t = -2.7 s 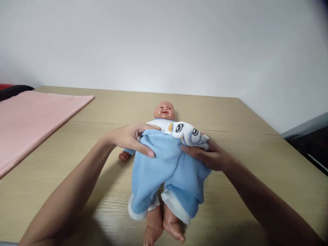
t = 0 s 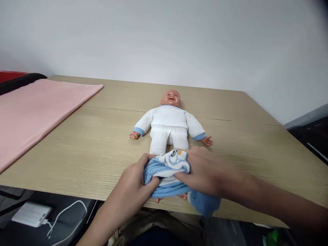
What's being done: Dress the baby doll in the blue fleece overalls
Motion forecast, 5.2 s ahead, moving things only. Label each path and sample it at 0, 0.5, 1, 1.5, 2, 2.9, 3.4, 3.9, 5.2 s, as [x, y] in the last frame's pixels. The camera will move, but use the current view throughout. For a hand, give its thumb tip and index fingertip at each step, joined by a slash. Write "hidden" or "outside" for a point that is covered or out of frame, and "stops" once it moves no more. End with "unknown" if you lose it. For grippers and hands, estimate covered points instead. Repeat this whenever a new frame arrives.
blue fleece overalls: [172, 179] [163, 192] [170, 183] [172, 172] [168, 171] [166, 171] [170, 161] [173, 159] [186, 164]
baby doll in white shirt: [170, 131] [170, 131] [170, 131] [170, 131] [170, 131] [169, 122] stops
left hand: [155, 175]/[158, 165] [153, 191]/[155, 187] [158, 178]/[160, 167] [160, 171]/[162, 150] [156, 167]/[156, 149] [155, 168]/[155, 149] [151, 159]/[153, 152] [148, 154]/[149, 151] [182, 153]/[185, 151]
right hand: [176, 173]/[190, 176] [169, 190]/[171, 188] [173, 180]/[168, 166] [178, 172]/[164, 149] [171, 170]/[163, 154] [164, 173]/[163, 150] [167, 161]/[160, 150] [178, 149]/[178, 148] [202, 178]/[199, 171]

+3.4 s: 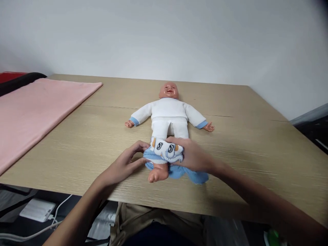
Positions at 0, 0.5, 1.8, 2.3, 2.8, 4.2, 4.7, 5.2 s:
blue fleece overalls: [169, 160] [172, 158] [185, 163] [182, 157] [181, 151] [185, 168] [185, 172] [186, 165]
left hand: [150, 158]/[152, 151] [146, 152]/[148, 149] [181, 152]/[184, 149] [176, 152]/[178, 153] [178, 145]/[179, 149] [192, 179]/[186, 174] [184, 178]/[184, 161] [183, 170]/[186, 153]
right hand: [166, 160]/[159, 149] [177, 147]/[177, 146] [202, 178]/[198, 170] [203, 178]/[184, 168] [193, 158]/[186, 161] [191, 179]/[192, 175] [198, 180]/[193, 173] [193, 176]/[202, 158]

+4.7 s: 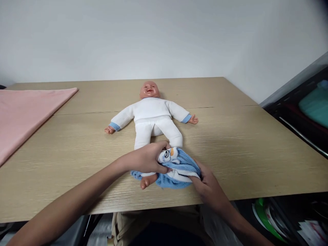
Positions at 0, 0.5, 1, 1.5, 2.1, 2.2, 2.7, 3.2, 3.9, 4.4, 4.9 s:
blue fleece overalls: [173, 167] [172, 161] [168, 154] [168, 152] [162, 143] [160, 142] [157, 138] [155, 131] [155, 134] [154, 129] [157, 137]
left hand: [172, 174]/[170, 156] [168, 166]/[170, 149] [170, 159]/[172, 149] [152, 160]/[146, 151] [145, 139]/[144, 139] [141, 132]/[141, 132] [142, 126]/[139, 129] [140, 113]/[137, 118] [137, 122]/[134, 126] [136, 119]/[139, 120] [133, 120]/[132, 126]
right hand: [186, 172]/[181, 166] [180, 169]/[186, 151] [185, 164]/[179, 150] [183, 128]/[181, 135] [172, 122]/[173, 127] [171, 121]/[173, 126] [165, 118]/[168, 122] [164, 108]/[168, 113] [169, 123]/[172, 122] [173, 114]/[168, 114] [176, 116]/[177, 120]

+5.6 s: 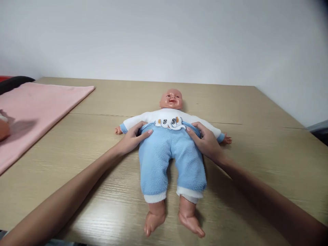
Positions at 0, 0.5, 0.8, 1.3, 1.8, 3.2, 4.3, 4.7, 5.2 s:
blue fleece overalls: [171, 152] [170, 152] [171, 150] [174, 158] [173, 157] [170, 157] [167, 158] [168, 157] [172, 161]
left hand: [153, 130]/[151, 131] [148, 137]/[146, 132] [147, 125]/[150, 126] [145, 126]/[144, 133] [145, 125]/[143, 128] [136, 138]/[136, 134] [138, 115]/[136, 118] [141, 115]/[139, 116] [150, 118]/[147, 116]
right hand: [185, 127]/[187, 130] [189, 138]/[192, 139] [193, 129]/[189, 130] [198, 135]/[197, 137] [200, 128]/[202, 132] [150, 118]/[136, 112] [147, 118]/[150, 119] [149, 118]/[150, 114] [150, 118]/[155, 116]

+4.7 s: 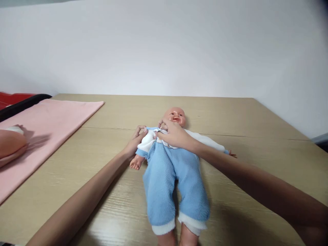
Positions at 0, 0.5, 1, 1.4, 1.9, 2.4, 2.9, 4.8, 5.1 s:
blue fleece overalls: [175, 171] [178, 175] [180, 174] [184, 176] [183, 176] [184, 175] [183, 176] [184, 178] [183, 179]
baby doll in white shirt: [173, 153] [176, 156] [177, 155] [180, 156] [180, 156] [181, 157] [181, 157] [181, 160] [181, 160]
left hand: [148, 129]/[146, 130] [156, 132]/[153, 130] [162, 128]/[160, 128] [164, 131]/[163, 130] [155, 149]/[153, 138] [158, 148]/[161, 139] [190, 142]/[187, 129] [201, 137]/[201, 137] [199, 134]/[198, 135]
right hand: [156, 132]/[157, 129] [156, 132]/[161, 130] [161, 128]/[162, 129] [168, 130]/[171, 126] [173, 130]/[176, 126] [179, 137]/[179, 135] [223, 158]/[223, 144] [209, 139]/[207, 144] [208, 138]/[208, 143]

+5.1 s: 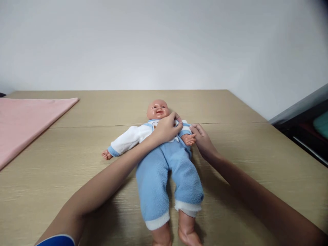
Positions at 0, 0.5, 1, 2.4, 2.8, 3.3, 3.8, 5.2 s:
blue fleece overalls: [169, 167] [168, 167] [168, 167] [167, 163] [167, 163] [167, 161] [167, 161] [162, 164]
baby doll in white shirt: [165, 150] [164, 149] [164, 148] [163, 146] [163, 146] [163, 146] [163, 146] [160, 140]
left hand: [181, 123]/[180, 123] [178, 122]/[179, 120] [172, 121]/[176, 119] [145, 146]/[144, 139] [143, 142]/[144, 139] [144, 138]/[144, 137] [142, 131]/[142, 131] [134, 98]/[136, 99]
right hand: [189, 126]/[190, 131] [178, 122]/[179, 122] [175, 125]/[174, 118] [182, 131]/[185, 133] [179, 135]/[185, 142] [181, 134]/[183, 139] [196, 136]/[194, 124] [178, 151]/[174, 138]

